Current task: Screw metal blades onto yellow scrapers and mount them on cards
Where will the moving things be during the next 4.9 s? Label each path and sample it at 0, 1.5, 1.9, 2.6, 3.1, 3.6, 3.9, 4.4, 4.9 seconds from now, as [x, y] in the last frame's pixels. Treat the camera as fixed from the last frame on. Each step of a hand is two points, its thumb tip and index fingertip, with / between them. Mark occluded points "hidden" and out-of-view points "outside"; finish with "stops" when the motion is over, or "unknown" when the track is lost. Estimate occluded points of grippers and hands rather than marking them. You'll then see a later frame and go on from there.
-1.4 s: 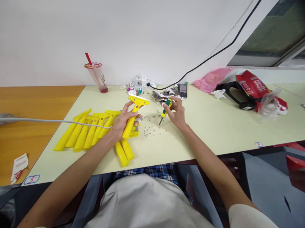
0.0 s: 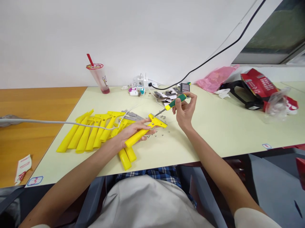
green and yellow screwdriver: [172, 104] [171, 106] [168, 108] [154, 102] [158, 104] stops
left hand: [151, 129]/[153, 118] [151, 130]/[153, 120] [152, 131]/[153, 120] [148, 127]/[147, 117] [149, 127]/[147, 118] stops
right hand: [177, 98]/[183, 96] [175, 101]/[182, 97] [167, 107]/[177, 97] [156, 99]/[157, 88] [159, 102]/[163, 89] [157, 104]/[161, 88] stops

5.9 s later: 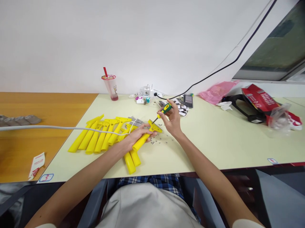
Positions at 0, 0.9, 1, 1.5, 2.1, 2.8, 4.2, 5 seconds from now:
green and yellow screwdriver: [163, 112] [162, 111] [162, 111] [163, 111] [162, 112] [162, 111] [177, 112] [176, 112]
right hand: [161, 113]/[167, 97] [162, 112]/[166, 97] [161, 112]/[166, 97] [161, 112]/[166, 97] [158, 114]/[166, 99] [160, 112]/[166, 97] [174, 111]/[182, 101] [175, 110]/[182, 104]

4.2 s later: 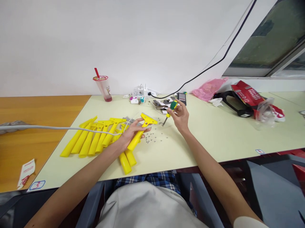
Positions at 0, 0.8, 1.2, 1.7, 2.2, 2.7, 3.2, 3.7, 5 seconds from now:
green and yellow screwdriver: [170, 111] [169, 111] [168, 112] [168, 112] [169, 111] [170, 112] [167, 113] [158, 109] [157, 113]
right hand: [167, 110]/[174, 100] [168, 109]/[175, 102] [167, 109]/[174, 102] [168, 108]/[174, 105] [169, 108]/[177, 104] [168, 109]/[179, 103] [165, 113]/[174, 101] [156, 112]/[161, 97] [155, 114]/[161, 100]

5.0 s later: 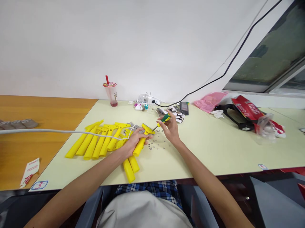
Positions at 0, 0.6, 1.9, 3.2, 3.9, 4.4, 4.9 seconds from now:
right hand: [160, 122]/[166, 109] [162, 121]/[168, 108] [162, 120]/[167, 108] [159, 122]/[166, 108] [162, 121]/[166, 108] [160, 121]/[166, 108] [162, 122]/[164, 118]

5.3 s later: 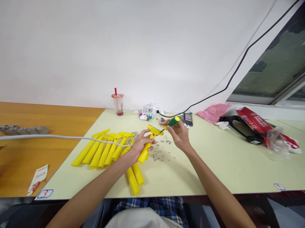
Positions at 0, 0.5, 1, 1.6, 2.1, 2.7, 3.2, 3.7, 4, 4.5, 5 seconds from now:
yellow scraper with metal blade: [149, 143] [145, 121] [156, 94] [148, 92] [157, 96] [161, 102] [153, 114] [154, 108] [151, 102] [151, 104] [156, 108]
green and yellow screwdriver: [170, 124] [168, 116] [176, 106] [175, 104] [173, 105] [179, 99] [175, 101] [173, 102] [172, 102] [205, 95] [182, 106]
black and white packaging card: hidden [167, 122] [170, 109] [161, 112] [158, 118] [164, 105] [158, 101] [153, 91] [149, 86] [151, 88] [156, 90]
left hand: [157, 140]/[152, 131] [152, 120]/[145, 109] [165, 93]/[154, 81] [152, 79]/[147, 77] [159, 86]/[152, 78] [166, 98]/[160, 93] [156, 105]/[153, 102] [155, 91]/[149, 95] [150, 86]/[146, 89] [152, 87]/[147, 91] [154, 88]/[151, 90]
right hand: [167, 126]/[168, 123] [165, 122]/[169, 118] [174, 110]/[176, 112] [169, 108]/[174, 113] [164, 109]/[175, 115] [166, 102]/[171, 109] [164, 106]/[164, 107] unknown

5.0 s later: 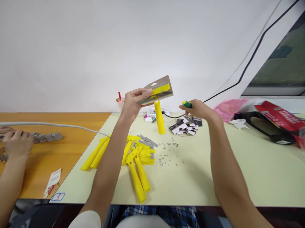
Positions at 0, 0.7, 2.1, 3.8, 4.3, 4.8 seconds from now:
yellow scraper with metal blade: [158, 110] [164, 117] [162, 112] [242, 162] stops
green and yellow screwdriver: [188, 105] [175, 104] [173, 114] hidden hidden [219, 134]
black and white packaging card: [157, 91] [162, 99] [157, 109] [229, 145] stops
yellow scraper handle without blade: hidden hidden hidden [130, 143] [130, 136] [145, 117]
left hand: [154, 89]/[152, 91] [156, 88]/[156, 92] [154, 101]/[158, 103] [125, 148]/[122, 151] [128, 139]/[127, 135] [145, 116]/[145, 115]
right hand: [176, 107]/[183, 113] [163, 102]/[169, 111] [167, 119]/[175, 117] unknown

